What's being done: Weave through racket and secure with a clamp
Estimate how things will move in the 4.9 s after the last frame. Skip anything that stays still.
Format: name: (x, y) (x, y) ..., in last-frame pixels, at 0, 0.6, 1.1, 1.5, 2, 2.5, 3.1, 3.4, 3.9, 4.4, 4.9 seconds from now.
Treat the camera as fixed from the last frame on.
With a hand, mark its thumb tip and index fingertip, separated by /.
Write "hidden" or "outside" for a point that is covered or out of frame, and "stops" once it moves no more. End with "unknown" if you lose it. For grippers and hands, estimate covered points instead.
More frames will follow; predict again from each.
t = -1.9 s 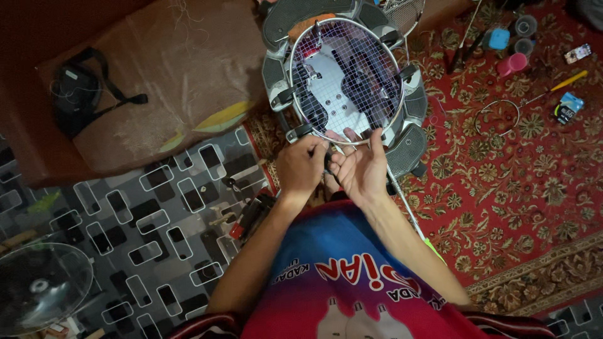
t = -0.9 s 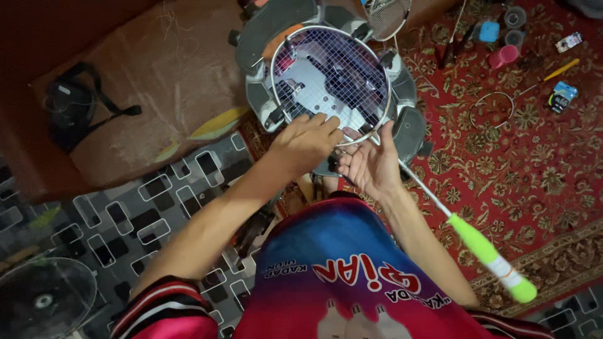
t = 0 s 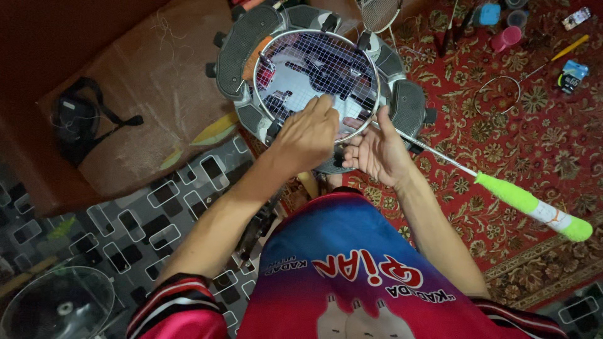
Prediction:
thin racket string: (338, 122) (360, 113) (254, 62) (341, 177) (334, 165) (342, 165) (332, 138) stops
left hand: (324, 119)/(329, 132) (391, 107)/(369, 121) (271, 39)/(288, 41) (330, 163)/(336, 162) (318, 168)/(327, 150) (336, 160)/(343, 166) (325, 125)/(330, 130) (328, 121)/(331, 127) stops
right hand: (389, 107)/(343, 123) (370, 108)/(336, 129) (376, 112)/(346, 123) (382, 153)/(360, 143) (345, 172)/(343, 178) (346, 161)/(341, 175) (364, 142)/(352, 140) (374, 134)/(346, 133) (382, 136)/(355, 137) stops

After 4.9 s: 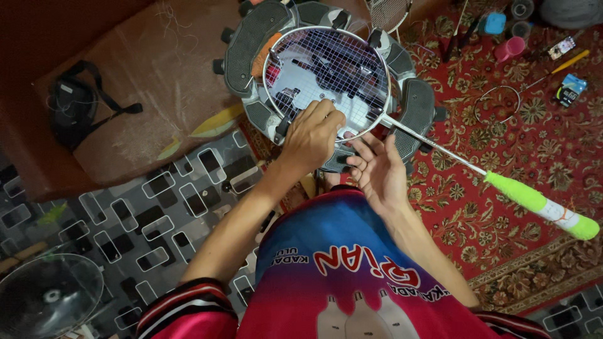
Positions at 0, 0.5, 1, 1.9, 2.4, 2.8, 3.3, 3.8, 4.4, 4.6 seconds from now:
black and red crank tensioner: (254, 227) (254, 227) (254, 227) (254, 227) (234, 243) (251, 223) (262, 213) (240, 229) (243, 223) (245, 228)
thin racket string: (343, 135) (345, 135) (343, 140) (328, 185) (307, 209) (260, 213) (269, 194) (262, 208) (264, 210) (263, 213)
left hand: (339, 120)/(338, 127) (341, 126)/(341, 135) (344, 128)/(343, 129) (324, 248)/(332, 252) (248, 244)/(257, 242) (242, 213)/(244, 209) (229, 205)/(227, 204) (261, 224)/(258, 209) (252, 237)/(257, 234) (218, 213)/(228, 200)
right hand: (395, 137)/(362, 136) (397, 139)/(363, 134) (355, 143)/(348, 142) (342, 185)/(332, 175) (312, 227)/(304, 220) (243, 259)/(242, 251) (276, 257)/(281, 257) (234, 267)/(240, 270) (271, 210)/(274, 193) (276, 230)/(265, 221)

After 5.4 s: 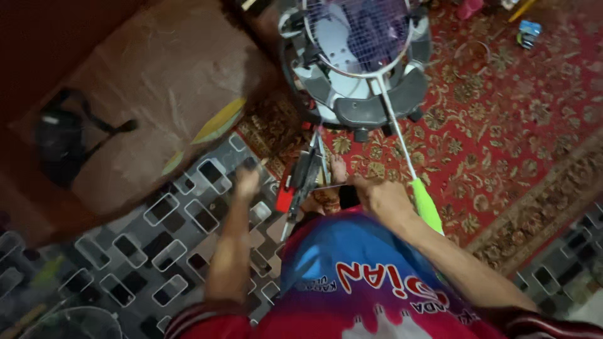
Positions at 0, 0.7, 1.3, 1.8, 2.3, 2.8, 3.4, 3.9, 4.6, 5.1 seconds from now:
white badminton racket with green grip: (378, 74) (378, 74) (378, 74) (378, 74) (378, 74) (362, 87) (370, 98) stops
grey stringing machine turntable: (358, 49) (358, 49) (358, 49) (358, 49) (358, 49) (345, 40) stops
black and red crank tensioner: (299, 181) (291, 198) (287, 206) stops
thin racket string: (322, 186) (316, 137) stops
black string clamp: (330, 61) (330, 61) (330, 61) (330, 61) (330, 61) (330, 61) (329, 67) (331, 60) (331, 52) (332, 40)
left hand: (257, 165)/(248, 168) (223, 195)/(226, 190) (230, 227)/(217, 216) (383, 275)/(369, 275) (395, 212)/(370, 203) (386, 111)/(337, 129) (380, 96)/(330, 114) (373, 106)/(327, 119) (374, 104)/(330, 117) (375, 100)/(329, 114)
right hand: (360, 196)/(360, 194) (356, 196)/(355, 174) (386, 301)/(371, 281) (532, 326)/(514, 317) (488, 207)/(468, 193) (425, 59)/(418, 55) (327, 93)/(318, 95) (320, 96)/(332, 90) (318, 88)/(326, 96) (319, 19)/(319, 30)

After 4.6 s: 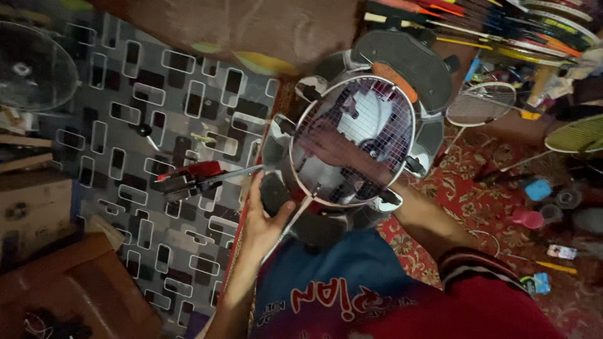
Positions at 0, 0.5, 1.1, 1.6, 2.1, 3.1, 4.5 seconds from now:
black string clamp: (313, 137) (315, 132) (315, 132) (313, 128) (317, 122) (302, 133) (305, 135)
right hand: (299, 141)/(304, 151) (360, 101)/(355, 107) (344, 168)/(343, 168) (308, 143)/(293, 134) (325, 126)/(310, 118) (290, 161)/(291, 134) (290, 164)/(292, 141)

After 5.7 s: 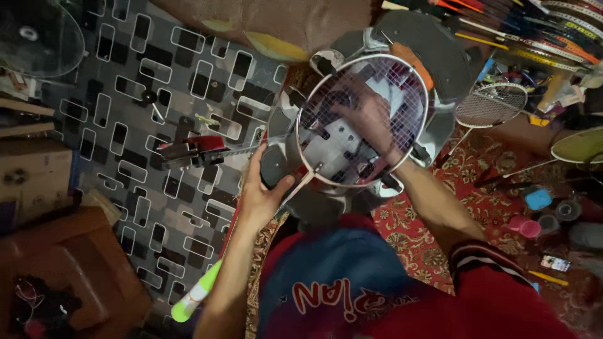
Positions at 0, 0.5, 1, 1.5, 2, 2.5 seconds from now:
grey stringing machine turntable: (363, 122) (346, 138) stops
black and red crank tensioner: (193, 152) (193, 152) (193, 152) (194, 146) (233, 140) (223, 144)
black string clamp: (332, 105) (300, 117) hidden hidden hidden hidden
left hand: (295, 175)/(266, 141) (258, 216)/(245, 178) (209, 302)/(213, 272) (124, 151)/(132, 130) (193, 141)/(206, 134) (184, 144)/(202, 135)
right hand: (324, 103)/(339, 76) (394, 184)/(405, 172) (237, 274)/(241, 267) (172, 280)/(184, 261) (204, 253)/(227, 244) (263, 199)/(280, 188)

